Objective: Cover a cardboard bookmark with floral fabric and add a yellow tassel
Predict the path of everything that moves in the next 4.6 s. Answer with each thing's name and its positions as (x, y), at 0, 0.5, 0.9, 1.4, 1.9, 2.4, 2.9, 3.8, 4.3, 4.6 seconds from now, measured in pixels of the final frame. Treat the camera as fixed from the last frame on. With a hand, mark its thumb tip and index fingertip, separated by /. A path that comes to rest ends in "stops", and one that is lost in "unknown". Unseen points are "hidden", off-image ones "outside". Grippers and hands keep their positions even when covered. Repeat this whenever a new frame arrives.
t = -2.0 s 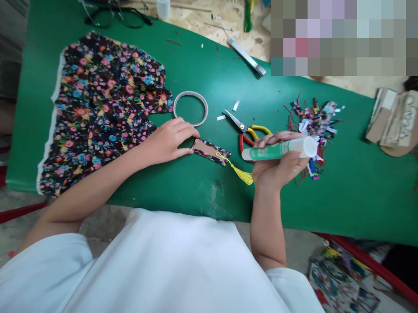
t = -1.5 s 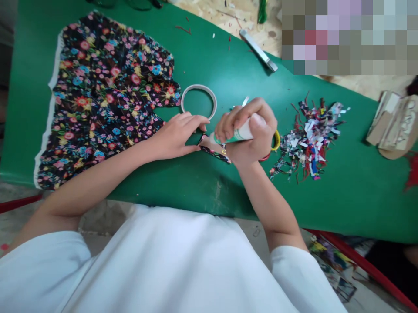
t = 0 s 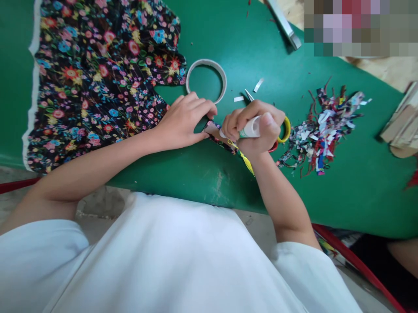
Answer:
green and white glue bottle: (243, 130) (238, 130) (232, 133) (229, 130) (231, 127) (221, 123) (217, 125) (221, 133) (231, 139) (227, 135)
cardboard bookmark with yellow tassel: (221, 138) (220, 139) (216, 139) (216, 139) (216, 138) (212, 136) (210, 137) (211, 134) (211, 132) (207, 133)
right hand: (264, 108)/(241, 130) (256, 113)/(233, 126) (252, 119)/(229, 134) (254, 108)/(230, 126) (261, 106)/(232, 119) (233, 98)/(215, 119) (227, 98)/(208, 123) (235, 115)/(212, 132) (247, 122)/(223, 136) (240, 118)/(218, 133)

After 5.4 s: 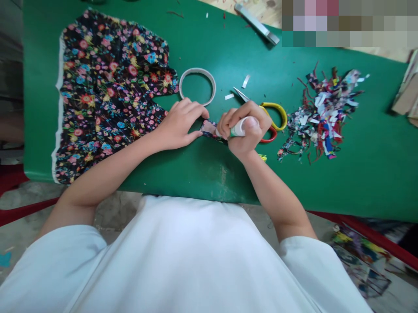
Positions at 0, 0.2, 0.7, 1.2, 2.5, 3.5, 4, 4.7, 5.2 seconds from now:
green and white glue bottle: (235, 130) (257, 119) (244, 123) (229, 119) (230, 135) (260, 132) (239, 135) (257, 130) (237, 139)
right hand: (249, 112)/(233, 126) (291, 92)/(264, 116) (260, 103)/(242, 121) (239, 98)/(223, 117) (240, 119)/(223, 136) (294, 113)/(263, 131) (243, 123)/(233, 137) (284, 94)/(270, 115) (242, 122)/(234, 136)

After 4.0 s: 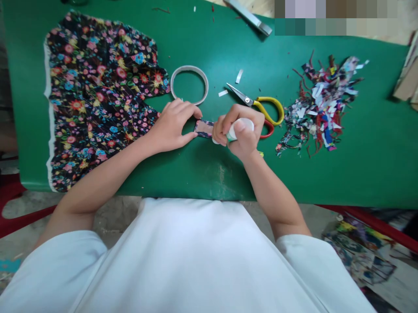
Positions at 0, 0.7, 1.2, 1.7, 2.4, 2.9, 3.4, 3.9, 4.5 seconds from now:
green and white glue bottle: (232, 134) (250, 127) (230, 138) (251, 137) (274, 121) (245, 122) (229, 121) (251, 120) (256, 128)
right hand: (234, 122)/(226, 136) (275, 90)/(263, 111) (233, 121)/(227, 134) (258, 116)/(245, 126) (334, 87)/(294, 114) (259, 98)/(243, 118) (238, 101)/(222, 122) (297, 91)/(268, 109) (281, 108)/(255, 124)

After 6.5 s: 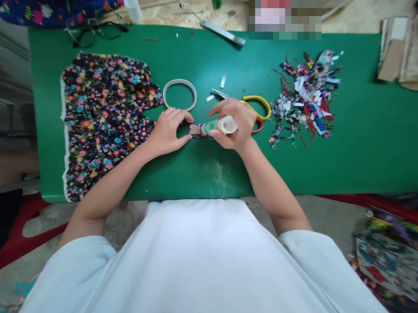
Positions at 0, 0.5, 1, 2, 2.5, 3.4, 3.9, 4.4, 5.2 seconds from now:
green and white glue bottle: (218, 127) (252, 78) (290, 65) (288, 68) stops
cardboard bookmark with yellow tassel: (204, 131) (207, 132) (207, 135) (214, 135) stops
left hand: (190, 135)/(191, 124) (189, 135)/(191, 124) (191, 137)/(192, 125) (213, 142)/(218, 134) (211, 141)/(217, 136) (209, 139)/(216, 135) (217, 131)/(214, 133) (217, 130)/(213, 133) (210, 133)/(205, 134)
right hand: (210, 132)/(218, 122) (271, 80)/(258, 94) (259, 78)/(278, 70) (222, 141)/(224, 124) stops

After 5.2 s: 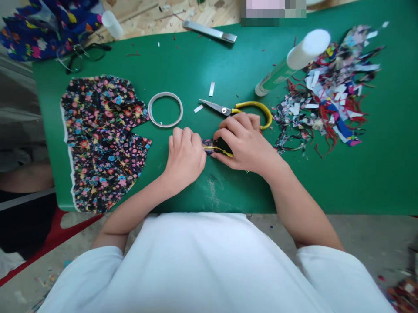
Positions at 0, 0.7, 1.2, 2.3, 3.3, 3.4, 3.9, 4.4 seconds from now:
cardboard bookmark with yellow tassel: (206, 146) (202, 148) (195, 147) stops
black floral fabric: (104, 139) (104, 139) (97, 141) (79, 173) (146, 192) (149, 190) stops
left hand: (199, 146)/(196, 146) (194, 141)/(191, 140) (143, 146)/(140, 145) (141, 182)/(154, 179) (134, 142)/(129, 136) (136, 146)/(132, 143) (106, 139)/(107, 143) (109, 145)/(108, 140)
right hand: (210, 152)/(214, 139) (211, 152)/(207, 140) (211, 145)/(209, 138) (173, 188)/(152, 192) (233, 201)/(214, 202) (233, 198)/(216, 196) (226, 181)/(218, 172) (211, 179)/(194, 173)

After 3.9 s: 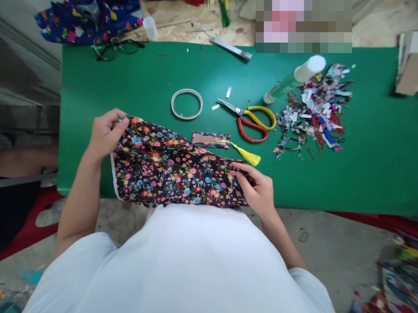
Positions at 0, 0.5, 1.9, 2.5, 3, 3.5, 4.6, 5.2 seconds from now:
cardboard bookmark with yellow tassel: (211, 140) (211, 140) (211, 140) (211, 140) (211, 136) (208, 137) (196, 140) (214, 149)
black floral fabric: (171, 170) (169, 172) (161, 170) (161, 169) (152, 167) (146, 169) (141, 171) (145, 169)
left hand: (132, 119)/(127, 127) (130, 128)/(127, 124) (195, 156)/(191, 162) (197, 160)/(192, 168) (203, 182)/(196, 191) (195, 201)/(189, 208) (190, 204)/(185, 210) (189, 206)/(186, 211)
right hand: (237, 172)/(229, 165) (224, 168)/(210, 161) (235, 156)/(236, 161) (231, 161)/(231, 163) (219, 148)/(229, 139) (214, 153)/(226, 145) (209, 143)/(192, 128) (217, 156)/(213, 144)

